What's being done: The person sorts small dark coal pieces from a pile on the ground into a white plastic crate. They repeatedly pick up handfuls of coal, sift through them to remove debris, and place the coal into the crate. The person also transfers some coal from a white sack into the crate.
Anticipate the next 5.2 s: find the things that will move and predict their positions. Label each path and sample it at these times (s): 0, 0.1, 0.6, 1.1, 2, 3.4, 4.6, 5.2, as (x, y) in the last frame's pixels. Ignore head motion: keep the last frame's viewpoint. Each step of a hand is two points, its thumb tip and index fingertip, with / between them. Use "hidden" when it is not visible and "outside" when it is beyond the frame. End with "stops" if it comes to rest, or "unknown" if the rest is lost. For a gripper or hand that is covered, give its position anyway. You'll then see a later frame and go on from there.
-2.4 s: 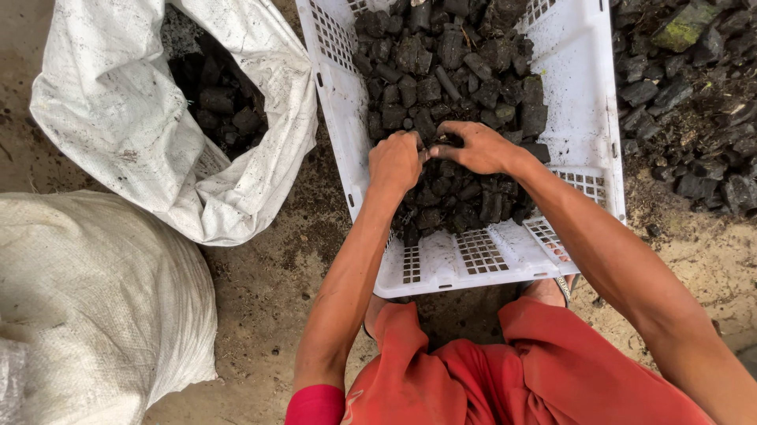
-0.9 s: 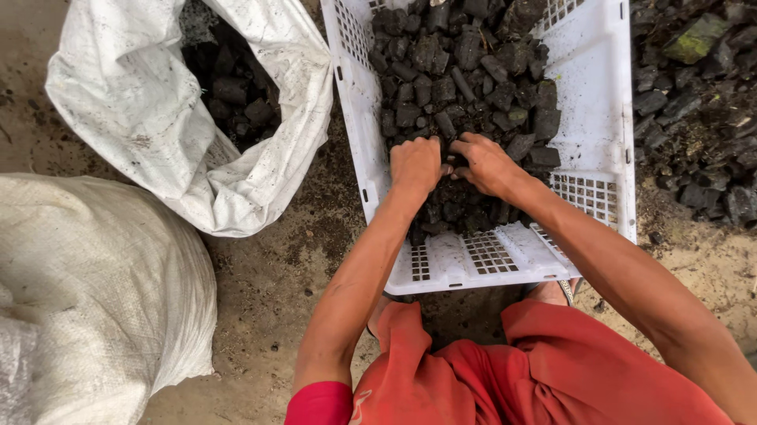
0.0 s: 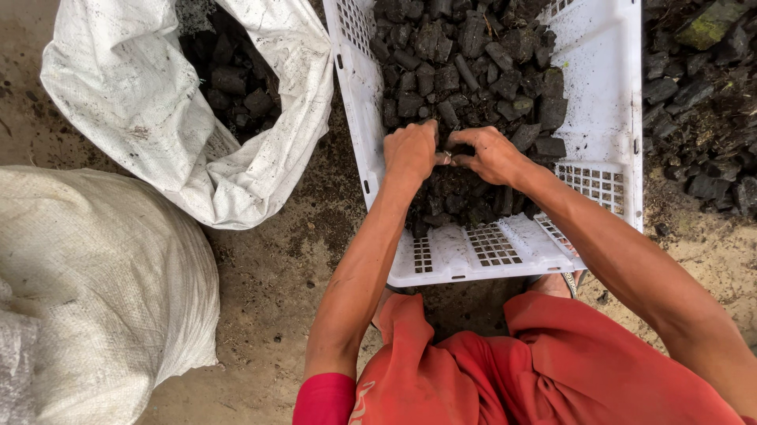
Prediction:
left hand: (448, 164)/(428, 140) (446, 168)/(423, 140) (443, 157)/(436, 142) (455, 157)/(451, 147) (456, 152)/(451, 138) (448, 182)/(448, 164) (522, 163)/(513, 143) (489, 202)/(508, 137)
right hand: (453, 165)/(450, 148) (455, 165)/(452, 151) (459, 169)/(455, 147) (465, 168)/(464, 152) (477, 189)/(463, 169) (475, 176)/(466, 165) outside outside

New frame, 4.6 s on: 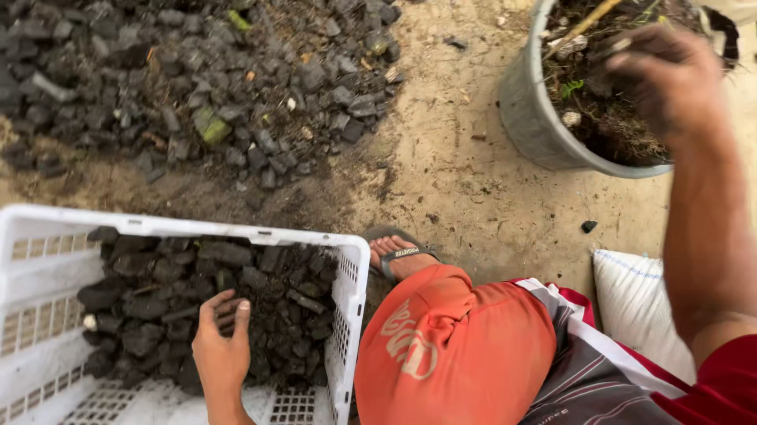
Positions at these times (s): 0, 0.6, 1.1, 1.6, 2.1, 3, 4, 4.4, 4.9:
left hand: (244, 302)/(229, 297) (282, 324)/(222, 301) (255, 358)/(228, 348) (246, 352)/(222, 353) (238, 351)/(220, 355) (215, 350)/(206, 349) (178, 416)/(156, 423) (195, 407)/(179, 410) (213, 356)/(202, 350)
right hand: (614, 68)/(613, 52) (491, 124)/(475, 97) (299, 314)/(270, 309) (222, 351)/(186, 344) (236, 331)/(229, 327) (210, 248)/(211, 248) (401, 196)/(403, 180) (268, 264)/(266, 250) (229, 285)/(208, 245)

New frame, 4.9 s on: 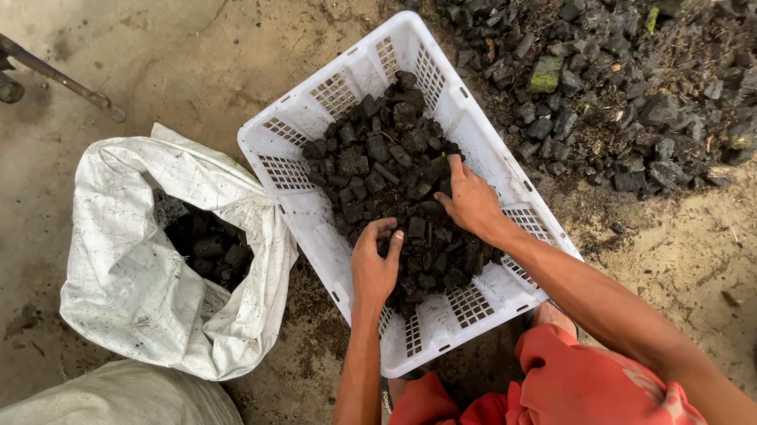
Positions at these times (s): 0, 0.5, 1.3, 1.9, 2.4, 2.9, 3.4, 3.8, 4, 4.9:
large mossy charcoal chunk: (440, 175) (408, 205) (421, 208) (421, 219) (421, 219) (424, 222) (430, 209) (436, 211) (436, 222) (439, 225)
left hand: (402, 233)/(394, 221) (415, 204)/(404, 184) (398, 200)/(400, 197) (414, 223)/(403, 218) (415, 220)/(409, 219) (417, 217)/(411, 217) (413, 196)/(408, 197) (424, 206)/(418, 204) (421, 203)/(413, 206) (428, 211)/(429, 200)
right hand: (437, 197)/(453, 159) (427, 206)/(419, 184) (429, 220)/(418, 194) (435, 232)/(424, 200) (439, 234)/(419, 205) (424, 233)/(421, 183) (434, 220)/(429, 174) (437, 219)/(428, 170) (437, 230)/(422, 185) (440, 230)/(425, 186)

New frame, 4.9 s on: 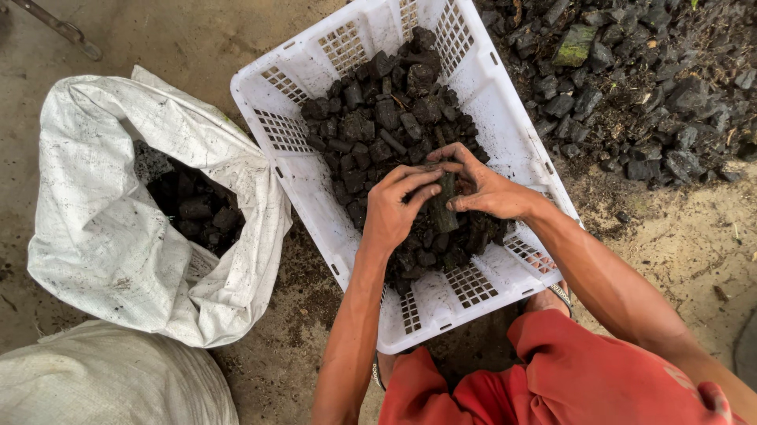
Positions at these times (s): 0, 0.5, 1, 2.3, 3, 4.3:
large mossy charcoal chunk: (442, 201) (445, 194) (438, 181) (446, 183) (447, 191) (447, 167)
left hand: (437, 185)/(439, 173) (441, 194)/(439, 174) (420, 167)/(420, 161) (445, 197)/(433, 184) (431, 189)/(428, 187) (419, 177)/(416, 168)
right hand: (446, 206)/(433, 159) (449, 193)/(440, 158) (455, 163)/(448, 156) (453, 163)/(449, 160) (453, 163)/(449, 166) (470, 140)/(459, 147)

